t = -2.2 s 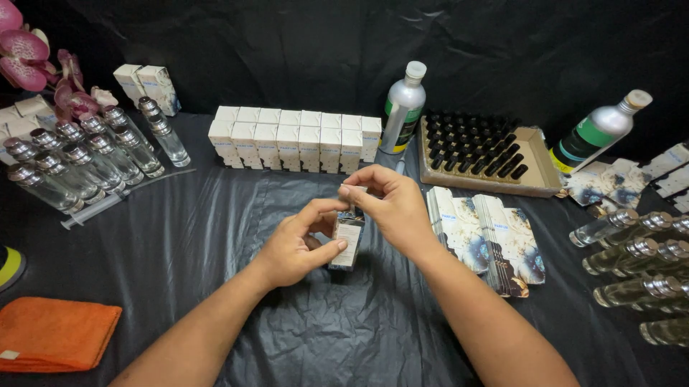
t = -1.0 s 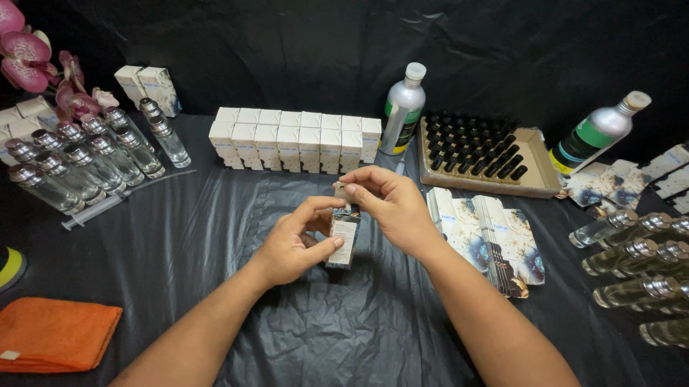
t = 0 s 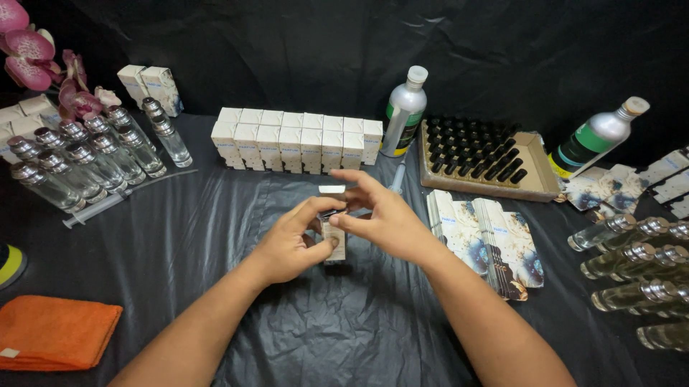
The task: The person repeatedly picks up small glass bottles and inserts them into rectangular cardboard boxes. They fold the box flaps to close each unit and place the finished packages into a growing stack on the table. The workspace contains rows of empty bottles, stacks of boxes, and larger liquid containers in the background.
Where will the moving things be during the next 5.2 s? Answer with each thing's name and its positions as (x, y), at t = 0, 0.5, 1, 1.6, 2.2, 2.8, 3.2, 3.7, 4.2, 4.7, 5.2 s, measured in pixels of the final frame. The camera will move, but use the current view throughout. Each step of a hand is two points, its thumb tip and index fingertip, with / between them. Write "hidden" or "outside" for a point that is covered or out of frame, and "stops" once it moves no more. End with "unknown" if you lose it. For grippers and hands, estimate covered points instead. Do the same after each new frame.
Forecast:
small printed perfume box: (334, 233) (332, 224) (333, 225) (331, 219) (334, 214) (332, 216) (332, 216) (330, 214) (329, 212) (326, 222) (327, 215)
small black-capped glass bottle: hidden hidden hidden hidden hidden hidden hidden hidden (475, 92) (329, 189) (327, 196)
left hand: (334, 240)/(341, 203) (328, 240)/(324, 187) (329, 240)/(324, 185) (334, 234)/(321, 174) (328, 230)/(311, 171) (328, 231)/(312, 174) (330, 233)/(314, 176) (332, 233)/(314, 177) (330, 231)/(314, 169) (328, 238)/(315, 176) (330, 230)/(317, 177)
right hand: (332, 221)/(332, 172) (344, 201)/(340, 165) (341, 199)/(337, 164) (341, 199)/(339, 164) (409, 155)/(415, 125) (494, 152)/(494, 141) (527, 133)/(522, 118) (517, 134)/(516, 126) (497, 76)/(495, 65) (346, 169)/(341, 151) (332, 191)/(328, 174)

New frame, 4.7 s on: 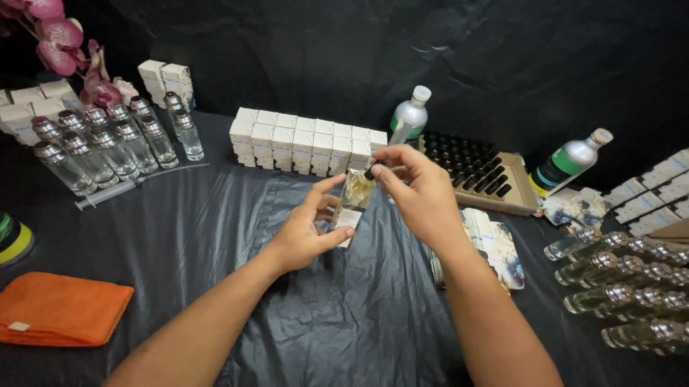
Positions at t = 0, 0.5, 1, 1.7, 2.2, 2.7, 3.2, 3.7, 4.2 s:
small printed perfume box: (349, 218) (350, 212) (353, 216) (352, 216) (354, 219) (353, 220) (351, 219) (353, 212) (350, 196)
left hand: (351, 232)/(342, 175) (350, 227)/(341, 178) (351, 229)/(339, 178) (355, 231)/(350, 190) (355, 231)/(350, 193) (351, 231)/(336, 189) (352, 229)/(336, 187) (350, 219)/(348, 190) (349, 217)/(335, 193)
right hand: (378, 170)/(375, 154) (360, 189)/(358, 174) (363, 202)/(358, 191) (361, 205)/(364, 194) (368, 192)/(366, 175) (373, 192)/(363, 187) (368, 198)/(359, 192) (366, 203)/(360, 188) (351, 207)/(362, 177)

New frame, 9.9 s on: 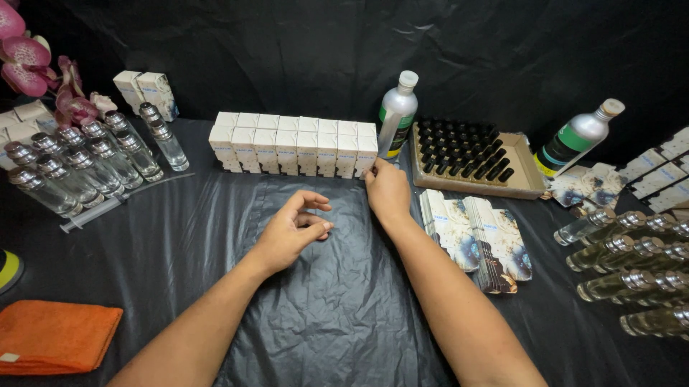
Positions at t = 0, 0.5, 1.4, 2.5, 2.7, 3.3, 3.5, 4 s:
left hand: (328, 226)/(326, 201) (328, 226)/(326, 201) (328, 227)/(326, 201) (232, 181)/(195, 159) (243, 176)/(203, 148) (247, 180)/(211, 149) stops

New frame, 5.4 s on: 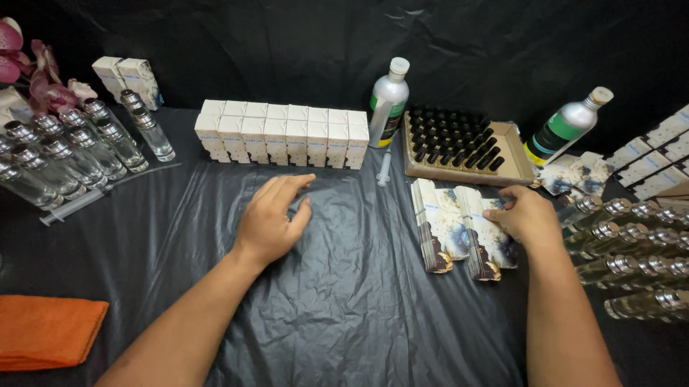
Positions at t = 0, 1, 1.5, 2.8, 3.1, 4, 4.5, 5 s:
small printed perfume box: (490, 231) (343, 185) (329, 193) (326, 179) (326, 180) (328, 186) (326, 183) (329, 188)
left hand: (307, 199)/(315, 180) (320, 203)/(327, 192) (313, 199)/(318, 175) (324, 204)/(324, 203) (328, 207)/(327, 205) (329, 212)/(328, 209) (324, 210)/(324, 206) (327, 214)/(328, 211)
right hand: (488, 215)/(502, 196) (350, 165)/(349, 132) (337, 185)/(343, 147) (321, 196)/(326, 181) (317, 201)/(317, 192) (324, 191)/(326, 183) (313, 205)/(315, 196) (324, 184)/(326, 177)

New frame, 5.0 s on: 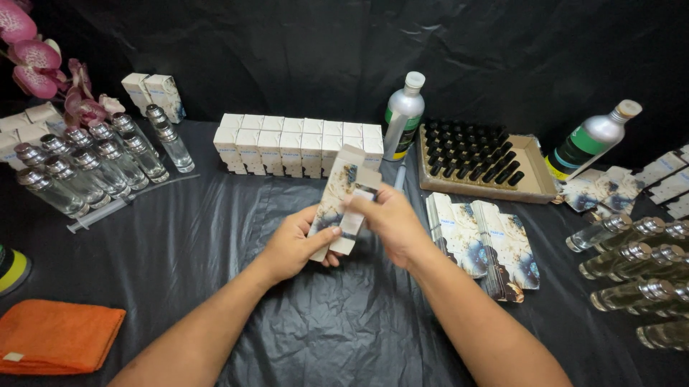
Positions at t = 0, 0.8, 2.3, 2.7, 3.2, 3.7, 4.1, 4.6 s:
small printed perfume box: (342, 203) (343, 201) (341, 189) (329, 206) (341, 209) (342, 226) (350, 244) (351, 246)
left hand: (341, 229)/(341, 225) (341, 228)/(341, 224) (305, 200)/(308, 187) (310, 202)/(316, 191) (318, 216)/(304, 169) (340, 244)/(338, 197) (348, 253)/(349, 213) (351, 257)/(352, 214)
right hand: (337, 199)/(340, 192) (337, 217)/(338, 207) (367, 179)/(395, 145) (339, 226)/(324, 187) (335, 225)/(340, 180) (348, 197)/(356, 174) (352, 189)/(351, 185) (348, 195)/(349, 187)

